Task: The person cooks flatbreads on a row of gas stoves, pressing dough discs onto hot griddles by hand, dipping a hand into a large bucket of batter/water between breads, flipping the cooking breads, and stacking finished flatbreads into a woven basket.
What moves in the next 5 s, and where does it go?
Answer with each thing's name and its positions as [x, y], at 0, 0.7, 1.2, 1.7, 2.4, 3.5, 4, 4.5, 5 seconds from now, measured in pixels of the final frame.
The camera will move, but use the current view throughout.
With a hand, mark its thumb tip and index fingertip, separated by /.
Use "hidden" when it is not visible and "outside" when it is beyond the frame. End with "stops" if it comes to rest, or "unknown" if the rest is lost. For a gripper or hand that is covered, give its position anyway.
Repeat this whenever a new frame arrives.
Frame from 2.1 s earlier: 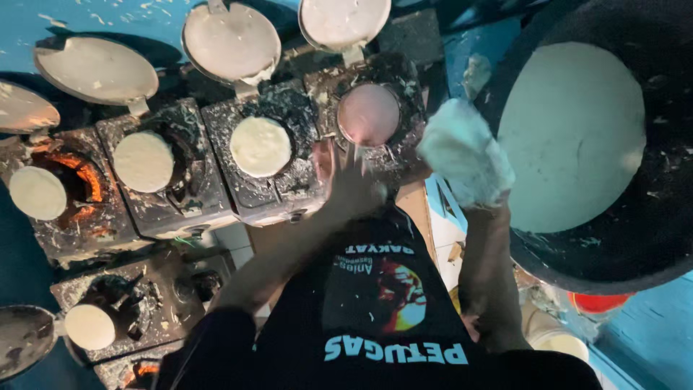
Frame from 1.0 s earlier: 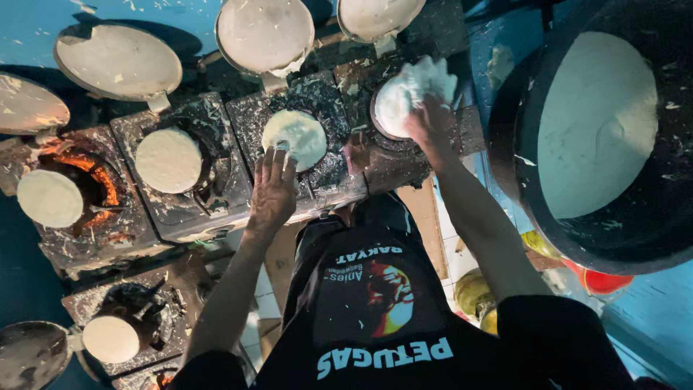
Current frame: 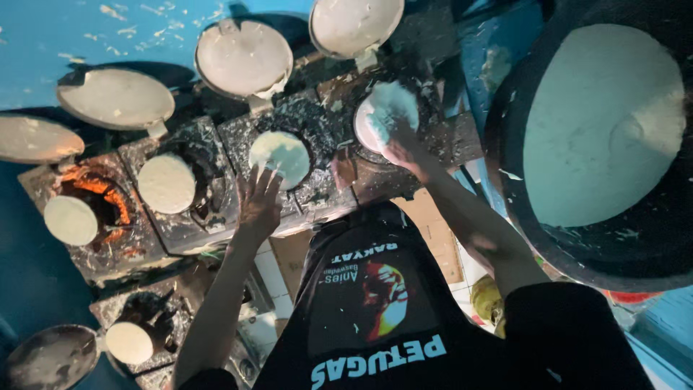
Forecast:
lump of sticky white dough: [392, 108] [475, 120] [379, 199] [358, 190] [307, 146] [259, 166] [326, 189] [342, 148] [320, 179]
thin round flatbread: [279, 159] [282, 158] [292, 153] [189, 138] [172, 182] [171, 184] [172, 184] [161, 182] [160, 180]
left hand: [276, 202]/[279, 175] [280, 193]/[282, 174] [283, 159]/[283, 147] [156, 140]/[170, 126] [205, 206]/[189, 184] [204, 203]/[191, 183] [219, 196]/[185, 180] [209, 184]/[177, 175] [200, 173]/[172, 171]
right hand: [385, 128]/[394, 113] [495, 96]/[467, 98] [404, 181]/[375, 174] [368, 171]/[346, 165] [298, 161]/[302, 140] [246, 179]/[231, 156] [318, 174]/[306, 167] [343, 128]/[322, 138] [322, 158]/[306, 172]

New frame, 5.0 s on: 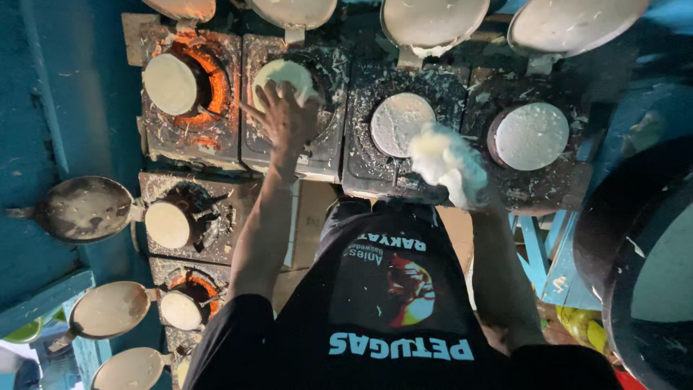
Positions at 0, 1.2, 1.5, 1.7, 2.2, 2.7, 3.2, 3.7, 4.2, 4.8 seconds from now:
lump of sticky white dough: [446, 163] [285, 74] [302, 80] [306, 74] [297, 123] [319, 75] [360, 25] [322, 62] [231, 60] [188, 72]
thin round flatbread: [284, 87] [132, 229] [132, 234] [138, 230] [147, 224] [113, 217] [113, 217] [113, 217] [113, 217] hidden
thin round flatbread: [171, 83] [171, 83] [171, 83] [171, 83] [171, 83] [174, 82] [176, 76] [173, 81] [98, 166] [186, 218]
left hand: [312, 96]/[286, 80] [168, 239]/[164, 229] [178, 249]/[167, 236] [182, 250]/[172, 236] [189, 253]/[168, 230] [180, 115]/[158, 85] [177, 90]/[168, 73] [167, 88]/[157, 72] [82, 176]/[68, 166] [199, 241]/[183, 230]
right hand: [463, 144]/[432, 148] [274, 86]/[280, 72] [294, 102]/[302, 79] [301, 102]/[309, 75] [298, 119]/[286, 101] [303, 92]/[302, 68] [346, 23]/[347, 5] [326, 22]/[309, 30] [210, 39]/[206, 47] [181, 97]/[187, 75]

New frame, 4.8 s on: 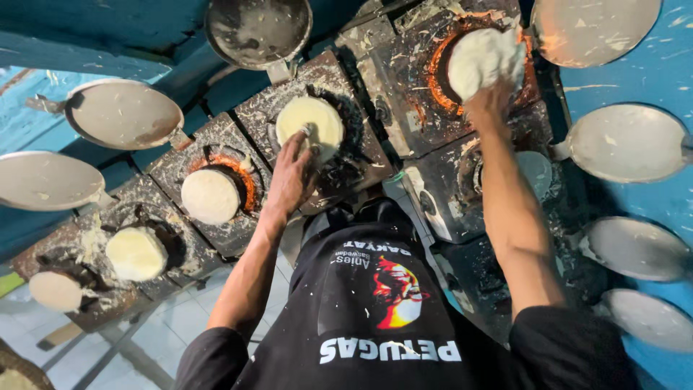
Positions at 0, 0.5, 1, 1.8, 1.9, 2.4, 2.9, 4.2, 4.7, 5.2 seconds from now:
lump of sticky white dough: [485, 61] [498, 43] [505, 44] [599, 33] [541, 54] [552, 113] [438, 164] [324, 115] [312, 110] [308, 112]
thin round flatbread: [310, 128] [313, 125] [305, 124] [299, 122] [298, 122] [298, 123] [300, 100] [232, 168] [226, 174] [220, 176]
left hand: [314, 171]/[315, 148] [322, 162]/[321, 142] [328, 157]/[316, 136] [324, 157]/[312, 135] [322, 157]/[312, 135] [322, 170]/[316, 139] [285, 125]/[280, 107] [228, 212]/[220, 195] [233, 217]/[219, 197] [233, 219]/[214, 197]
right hand: [454, 65]/[473, 53] [465, 41]/[486, 32] [472, 37]/[488, 30] outside/[573, 4] [577, 1]/[538, 11] [609, 111]/[570, 80] [465, 145]/[431, 135] [310, 129]/[312, 99] [286, 120]/[286, 86] [289, 121]/[295, 97]

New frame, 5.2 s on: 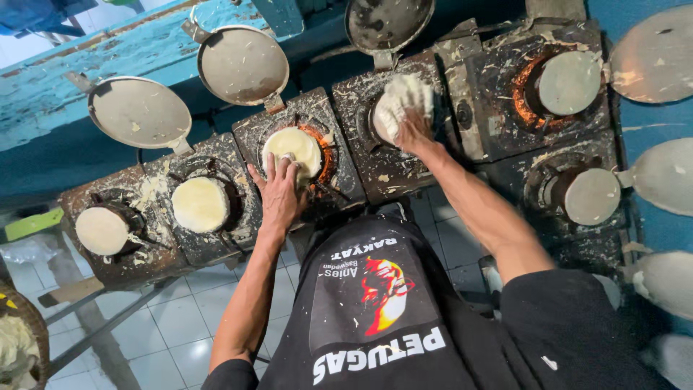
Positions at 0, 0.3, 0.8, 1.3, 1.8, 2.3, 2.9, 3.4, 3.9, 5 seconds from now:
lump of sticky white dough: [405, 102] [494, 49] [470, 113] [412, 180] [296, 139] [315, 149] [296, 149] [298, 140] [318, 138] [210, 185]
thin round flatbread: [292, 155] [290, 154] [290, 157] [254, 135] [191, 202] [174, 194] [199, 206] [202, 205] [207, 205] [91, 227]
left hand: [305, 192]/[296, 166] [302, 197]/[295, 166] [300, 198]/[295, 169] [244, 155]/[240, 145] [206, 225]/[200, 210] [190, 224]/[180, 211] [207, 238]/[200, 222] [205, 244]/[202, 219] [211, 242]/[208, 219] [111, 250]/[99, 238]
right hand: [390, 105]/[393, 88] [513, 40]/[472, 43] [498, 91]/[460, 82] [431, 158]/[400, 143] [289, 158]/[281, 134] [315, 174]/[321, 142] [285, 147]/[281, 135] [295, 134]/[294, 120] [334, 94]/[304, 102] [207, 203]/[198, 190]

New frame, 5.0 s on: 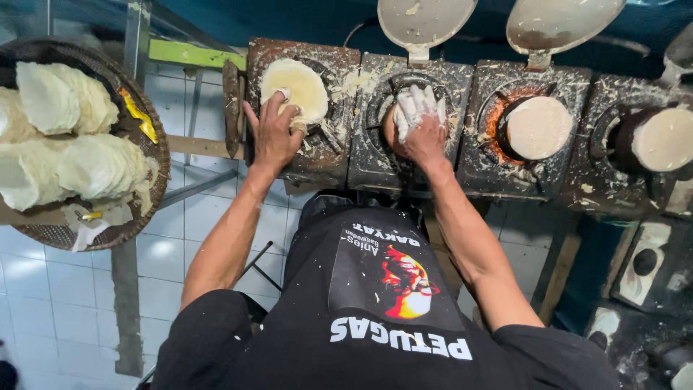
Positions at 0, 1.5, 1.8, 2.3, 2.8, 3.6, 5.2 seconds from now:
lump of sticky white dough: [418, 110] [435, 123] [447, 115] [457, 154] [483, 159] [403, 188] [302, 91]
thin round flatbread: [295, 92] [295, 95] [294, 97] [295, 98] [295, 102] [221, 94] [90, 173]
left hand: [297, 126]/[296, 108] [300, 127]/[295, 104] [313, 136]/[302, 109] [315, 126]/[304, 107] [304, 141]/[303, 113] [182, 109]/[200, 92] [205, 133]/[233, 122]
right hand: [401, 126]/[401, 109] [420, 116]/[423, 94] [448, 113]/[444, 89] [466, 136]/[437, 145] [507, 131]/[463, 129] [437, 164]/[403, 157] [283, 97]/[291, 71]

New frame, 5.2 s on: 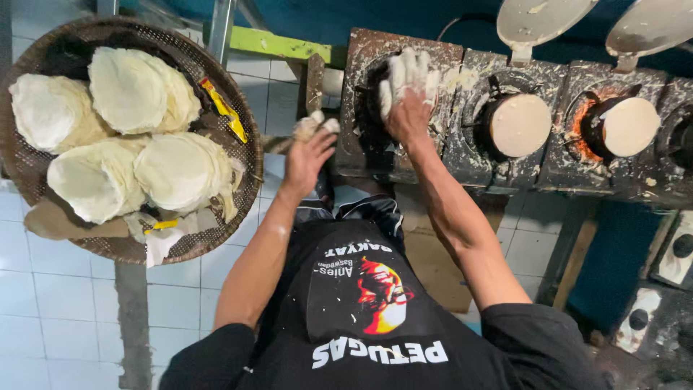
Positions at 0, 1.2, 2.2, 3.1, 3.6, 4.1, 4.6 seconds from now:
lump of sticky white dough: [408, 81] [480, 70] [598, 161] outside outside outside outside
left hand: [300, 125]/[319, 113] [334, 100]/[355, 97] [343, 130]/[335, 112] [544, 357]/[559, 362] outside outside outside
right hand: [386, 87]/[397, 60] [508, 68]/[480, 51] [640, 131]/[598, 120] outside outside outside outside

